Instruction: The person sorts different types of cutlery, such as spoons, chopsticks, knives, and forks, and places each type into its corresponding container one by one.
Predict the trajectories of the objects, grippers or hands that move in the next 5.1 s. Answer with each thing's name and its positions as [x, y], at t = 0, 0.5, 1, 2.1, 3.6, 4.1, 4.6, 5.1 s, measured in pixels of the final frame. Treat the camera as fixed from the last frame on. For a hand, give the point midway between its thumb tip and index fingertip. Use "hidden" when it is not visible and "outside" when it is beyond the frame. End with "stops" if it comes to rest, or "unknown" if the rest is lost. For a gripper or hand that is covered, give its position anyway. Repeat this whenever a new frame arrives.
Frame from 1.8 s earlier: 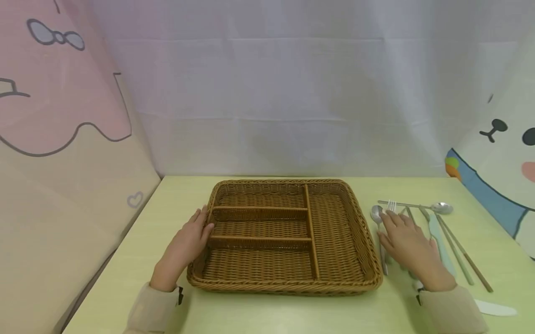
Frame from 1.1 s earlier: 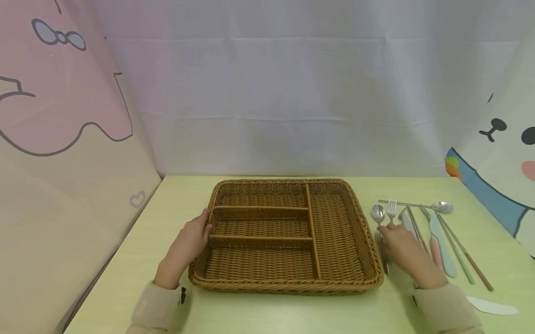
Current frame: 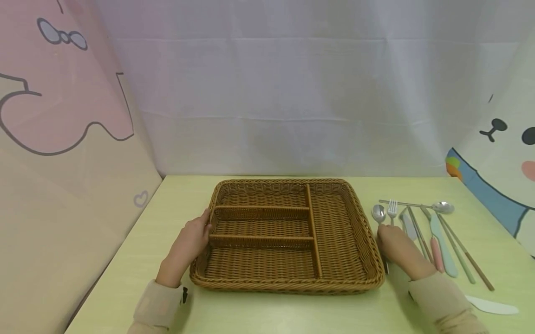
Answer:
metal spoon: [381, 230] [381, 228] [379, 227] [377, 225] [350, 218] [343, 222] [339, 226] [339, 230]
right hand: [379, 238] [381, 233] [378, 234] [381, 232] [354, 227] [348, 232] [346, 236] [345, 236]

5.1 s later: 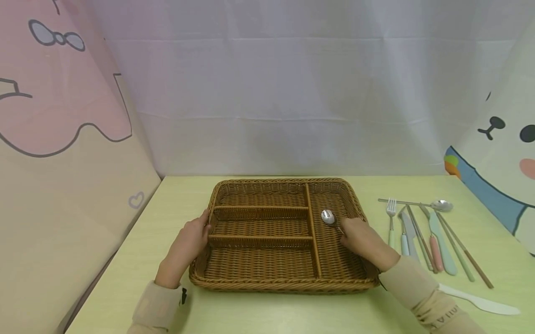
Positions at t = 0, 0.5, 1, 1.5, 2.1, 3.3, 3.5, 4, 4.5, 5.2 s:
fork with green handle: [391, 226] [391, 226] [391, 226] [391, 226] [391, 226] [391, 226] [391, 215] [391, 215] [389, 216] [383, 211]
right hand: [345, 236] [343, 238] [340, 241] [339, 237] [350, 222] [391, 229] [391, 229] [390, 236] [391, 235] [387, 225]

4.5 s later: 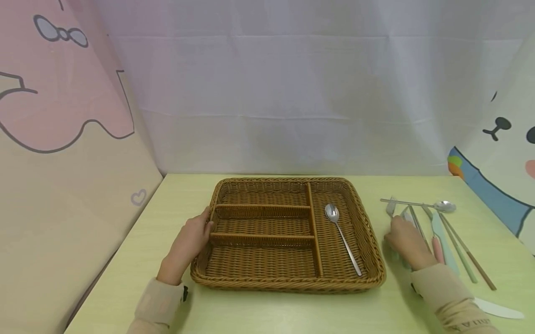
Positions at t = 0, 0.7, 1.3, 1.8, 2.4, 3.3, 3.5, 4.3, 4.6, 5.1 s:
fork with green handle: [392, 215] [386, 210] [367, 205] [344, 209] [310, 225] [279, 248] [280, 254] [277, 260] [274, 260] [271, 263]
right hand: [393, 235] [389, 226] [373, 215] [352, 219] [324, 235] [298, 254] [297, 256] [293, 271] [290, 272] [291, 279]

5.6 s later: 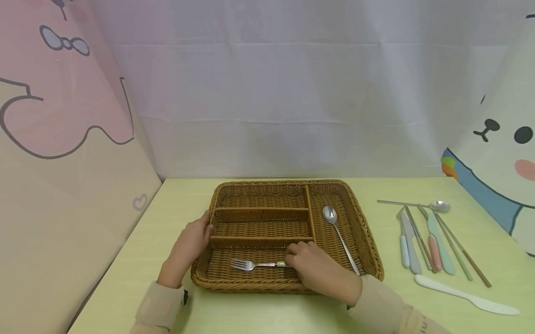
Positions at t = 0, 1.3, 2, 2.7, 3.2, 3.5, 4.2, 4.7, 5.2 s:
fork with blue handle: [403, 236] [403, 236] [403, 236] [403, 236] [399, 221] stops
right hand: [292, 266] [348, 223] [381, 220] [398, 237] [402, 241] stops

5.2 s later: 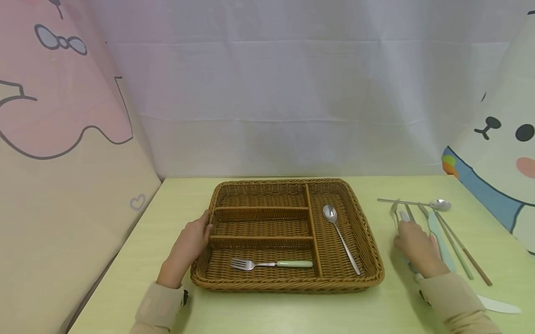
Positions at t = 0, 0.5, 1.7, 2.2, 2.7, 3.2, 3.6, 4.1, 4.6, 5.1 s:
fork with blue handle: [397, 223] [393, 217] [362, 211] [340, 215] [316, 225] [297, 241] [286, 251] [274, 264] stops
right hand: [401, 240] [398, 235] [370, 220] [349, 224] [330, 234] [313, 249] [299, 263] [287, 269] [285, 269] [284, 277]

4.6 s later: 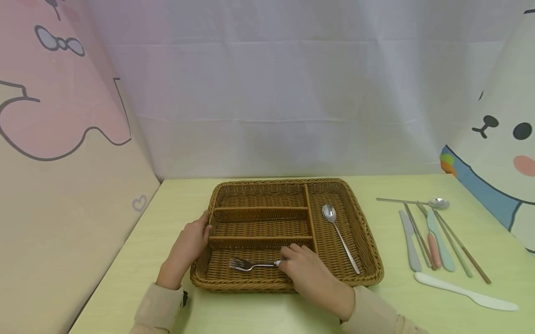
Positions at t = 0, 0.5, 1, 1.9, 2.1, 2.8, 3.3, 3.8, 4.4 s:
fork with blue handle: [273, 264] [270, 266] [271, 276] stops
gray plastic knife: [410, 240] [410, 240] [410, 240] [410, 240] [410, 240] [410, 240] [410, 240] [410, 240] [406, 224]
right hand: [284, 269] [283, 277] [286, 280] [298, 258] [304, 247] [348, 224] [374, 222] [393, 231] [408, 243]

